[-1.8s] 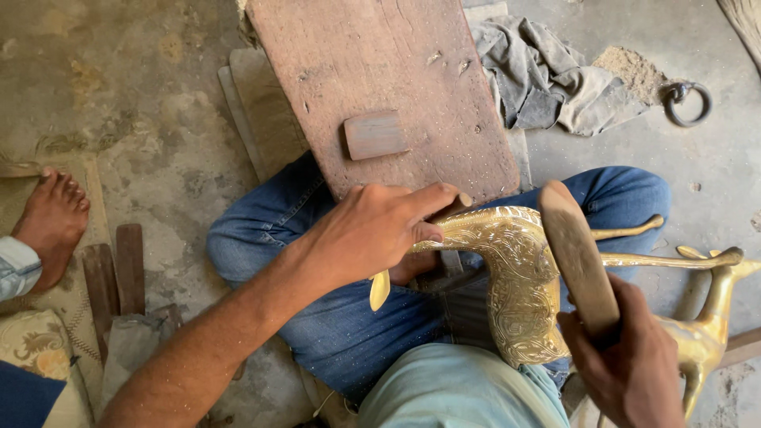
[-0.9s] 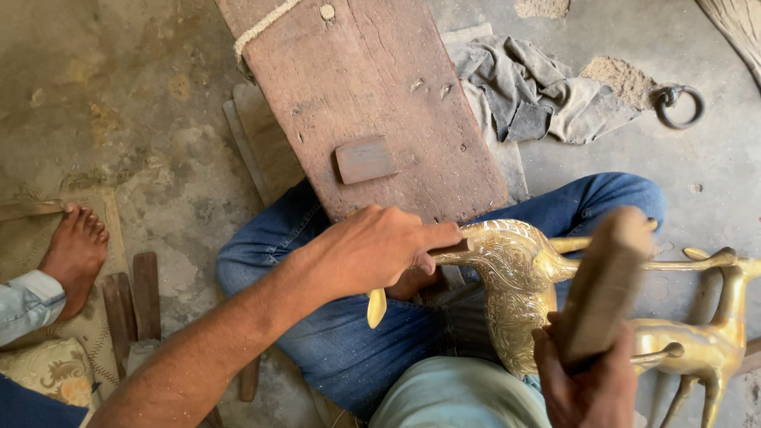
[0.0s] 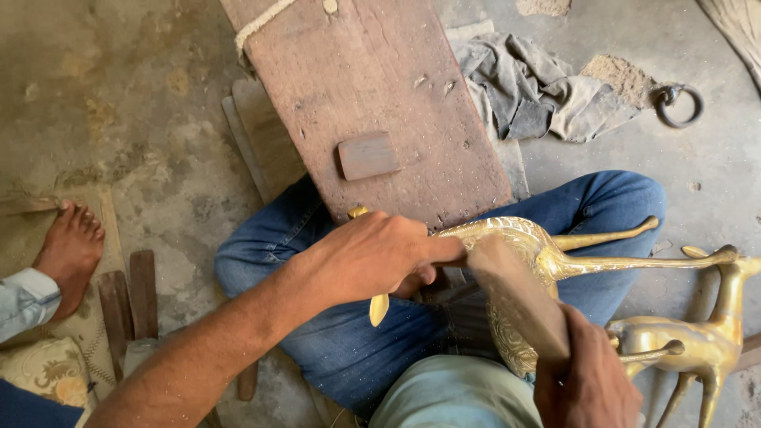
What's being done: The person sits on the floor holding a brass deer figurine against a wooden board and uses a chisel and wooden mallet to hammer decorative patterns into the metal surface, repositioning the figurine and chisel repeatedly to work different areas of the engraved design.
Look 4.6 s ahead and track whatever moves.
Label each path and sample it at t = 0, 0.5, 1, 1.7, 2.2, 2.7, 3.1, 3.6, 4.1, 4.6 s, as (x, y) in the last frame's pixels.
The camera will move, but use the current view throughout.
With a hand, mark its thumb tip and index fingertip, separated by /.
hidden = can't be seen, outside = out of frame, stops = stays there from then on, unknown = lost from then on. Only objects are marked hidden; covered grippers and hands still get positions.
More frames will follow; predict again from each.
wooden mallet stick: (521, 300) (524, 304) (520, 299) (553, 173) (416, 200) (442, 164) (478, 134) (599, 129) (621, 109) (478, 151)
small metal chisel: (452, 260) (453, 266) (446, 269) (338, 254) (350, 238) (363, 222) (374, 208) (373, 191) (421, 197) (368, 220)
engraved brass deer figurine: (529, 267) (533, 263) (527, 256) (498, 271) (501, 296) (488, 280) (483, 281) (475, 282) (479, 277) (473, 279)
left hand: (430, 278)/(451, 251) (423, 281)/(445, 255) (412, 282)/(446, 260) (365, 242)/(353, 247) (383, 259)/(363, 253) (386, 233)/(373, 233) (396, 221)/(369, 202) (390, 213)/(366, 175) (422, 220)/(422, 176) (385, 230)/(365, 214)
right hand: (550, 356)/(562, 314) (540, 357)/(559, 314) (548, 344)/(560, 306) (567, 213)/(594, 156) (376, 205)/(325, 188) (486, 160)/(409, 116) (528, 131)/(474, 80) (612, 188)/(626, 116) (585, 201)/(602, 142) (537, 159)/(490, 111)

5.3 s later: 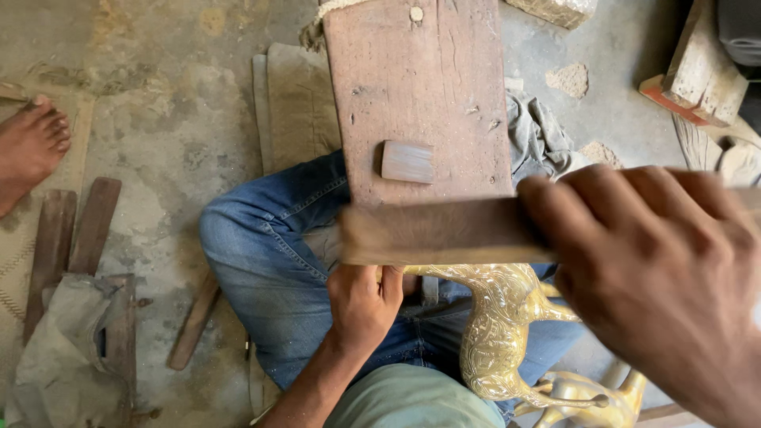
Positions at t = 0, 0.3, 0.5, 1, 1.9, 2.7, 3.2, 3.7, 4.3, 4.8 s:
wooden mallet stick: (535, 228) (561, 208) (583, 226) (606, 293) (454, 223) (526, 146) (598, 201) (590, 227) (507, 156) (482, 176)
small metal chisel: (380, 275) (419, 217) (452, 226) (354, 204) hidden (405, 208) (432, 208) (457, 219) (393, 208) (412, 208)
engraved brass deer figurine: (499, 315) (503, 307) (503, 307) (496, 302) (490, 317) (482, 301) (479, 298) (486, 298) (491, 297) (496, 302)
left hand: (401, 254)/(389, 251) (426, 236)/(419, 211) (440, 244)/(448, 221) (384, 210)/(369, 207) (402, 262)/(397, 254) (423, 227)/(394, 220) (433, 234)/(437, 194) (442, 240)/(451, 214) (408, 228)/(395, 211) (396, 237)/(388, 237)
right hand: (556, 226)/(538, 190) (607, 229)/(588, 190) (591, 281)/(604, 240) (573, 336)/(601, 306) (455, 195)/(419, 172) (567, 149)/(543, 111) (587, 261)/(617, 217) (590, 270)/(610, 226) (549, 174)/(529, 125) (522, 173)/(488, 124)

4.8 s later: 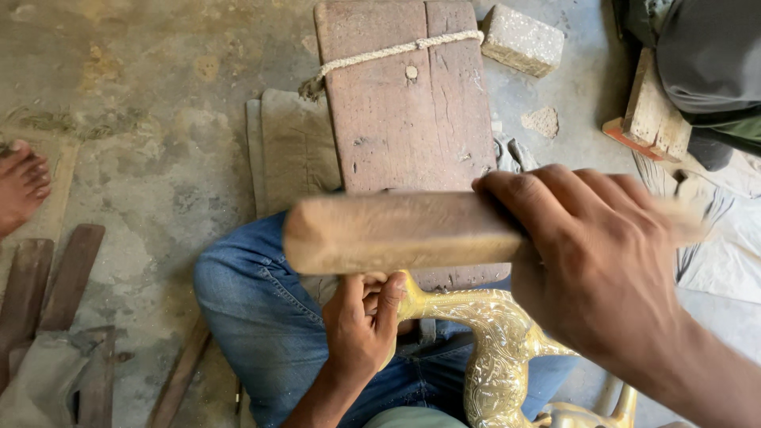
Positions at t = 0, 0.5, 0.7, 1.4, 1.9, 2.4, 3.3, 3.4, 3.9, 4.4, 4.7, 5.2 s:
wooden mallet stick: (487, 228) (554, 236) (559, 303) (562, 359) (547, 380) (593, 349) (524, 208) (506, 222) (463, 237) (519, 211) (563, 236) (543, 223)
small metal chisel: (413, 252) (430, 251) (454, 265) (469, 284) (473, 312) (461, 291) (411, 246) (401, 256) (392, 251) (383, 247) (410, 244) (417, 223)
engraved brass deer figurine: (499, 342) (506, 344) (505, 342) (500, 340) (497, 344) (497, 341) (485, 342) (486, 340) (483, 342) (493, 342) (502, 342) (512, 346)
left hand: (399, 280)/(389, 279) (438, 278)/(428, 254) (432, 267)/(452, 265) (435, 275)/(469, 269) (450, 300)/(492, 304) (424, 274)/(470, 280) (419, 265)/(411, 245) (414, 267)/(405, 240) (392, 273)/(384, 268) (404, 263)/(396, 251) (423, 255)/(404, 249) (423, 250)/(410, 228)
right hand: (524, 224)/(492, 182) (587, 258)/(575, 243) (581, 322)/(570, 297) (525, 391)/(566, 366) (500, 389)/(555, 374) (526, 371)/(570, 356) (558, 246)/(555, 183) (547, 242)/(516, 182) (466, 219)/(433, 192) (537, 208)/(499, 174) (578, 252)/(556, 208) (560, 233)/(528, 206)

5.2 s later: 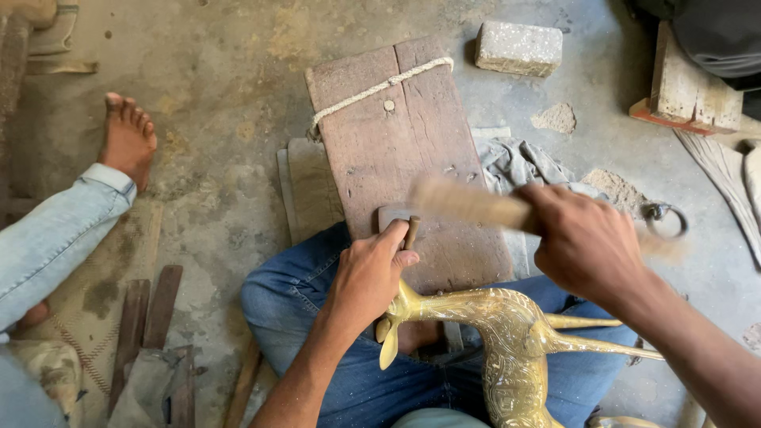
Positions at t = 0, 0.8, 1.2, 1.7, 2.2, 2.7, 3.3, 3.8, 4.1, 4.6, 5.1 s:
wooden mallet stick: (541, 218) (528, 206) (536, 217) (530, 227) (522, 213) (538, 223) (495, 204) (513, 268) (545, 266) (527, 262) (555, 268)
small metal chisel: (410, 233) (390, 243) (413, 241) (421, 239) (407, 244) (378, 260) (394, 254) (434, 252) (424, 252) (438, 259) (422, 268)
left hand: (417, 256)/(405, 238) (405, 253)/(387, 245) (421, 262)/(403, 249) (424, 258)/(411, 245) (418, 262)/(402, 243) (401, 266)/(383, 272) (411, 267)/(393, 255) (427, 275)/(424, 258) (430, 276)/(420, 241) (429, 279)/(433, 256) (428, 285)/(415, 263)
right hand: (559, 225)/(525, 203) (516, 212)/(494, 190) (564, 251)/(545, 210) (555, 243)/(520, 213) (531, 224)/(499, 196) (543, 236)/(516, 198) (527, 219)/(508, 186) (548, 307)/(538, 276) (566, 316)/(571, 290) (550, 301)/(540, 265) (577, 279)/(551, 253)

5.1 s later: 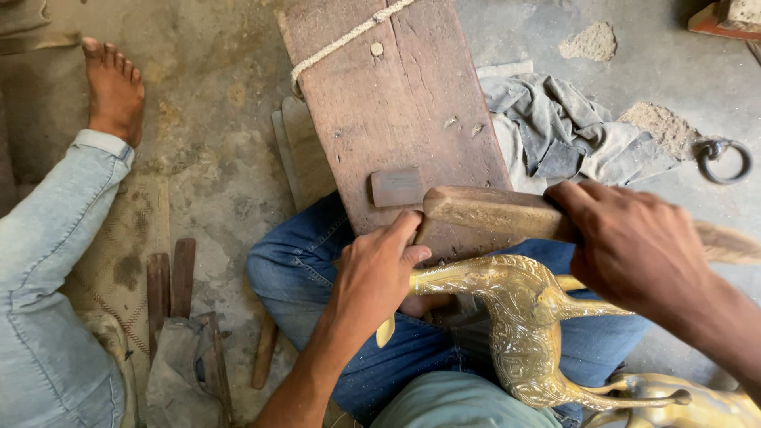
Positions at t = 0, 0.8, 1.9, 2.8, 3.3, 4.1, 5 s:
wooden mallet stick: (577, 224) (534, 201) (555, 245) (520, 164) (534, 145) (560, 141) (488, 147)
small metal chisel: (421, 232) (402, 231) (360, 249) (381, 215) (385, 218) (386, 220) (381, 223)
engraved brass deer figurine: (523, 311) (529, 314) (521, 324) (502, 313) stops
left hand: (428, 251)/(414, 227) (418, 247)/(398, 227) (382, 256)/(373, 250) (396, 231)/(376, 222) (400, 235)/(380, 209) (401, 232)/(381, 223) (398, 239)/(380, 232)
right hand: (602, 236)/(572, 206) (553, 215)/(531, 178) (577, 252)/(548, 202) (551, 175)/(515, 128) (529, 144)/(489, 127) (539, 146)/(500, 118) (522, 158)/(496, 121)

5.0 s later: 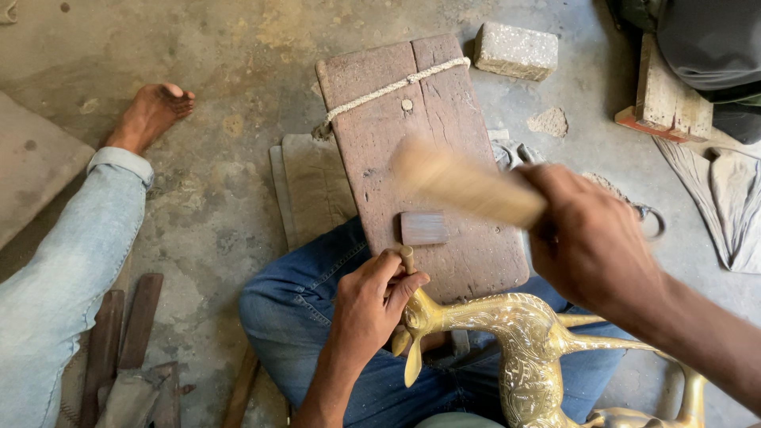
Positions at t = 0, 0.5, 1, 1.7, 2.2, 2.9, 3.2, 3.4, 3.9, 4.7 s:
wooden mallet stick: (511, 200) (567, 221) (556, 228) (538, 237) (527, 231) (542, 243) (460, 252) (469, 200) (477, 184) (420, 209)
small metal chisel: (409, 262) (410, 270) hidden hidden (407, 268) (375, 272) hidden hidden hidden (381, 257)
engraved brass deer figurine: (530, 345) (528, 343) (525, 344) (519, 344) (511, 344) (526, 350) (542, 403) outside (545, 427) (514, 340)
left hand: (427, 276)/(406, 270) (427, 280)/(410, 269) (422, 279)/(415, 263) (419, 281)/(412, 269) (420, 278)/(412, 262) (397, 267)/(387, 252) (384, 266)/(380, 257) (388, 256)/(382, 245) (386, 244)/(376, 236) (402, 258)/(395, 256)
right hand: (542, 211)/(518, 178) (558, 224)/(522, 195) (554, 236)/(520, 200) (560, 244)/(521, 202) (535, 254)/(531, 194) (547, 237)/(509, 205) (435, 260)/(411, 224) (395, 257)/(390, 227) (391, 231)/(392, 195) (434, 192)/(403, 181)

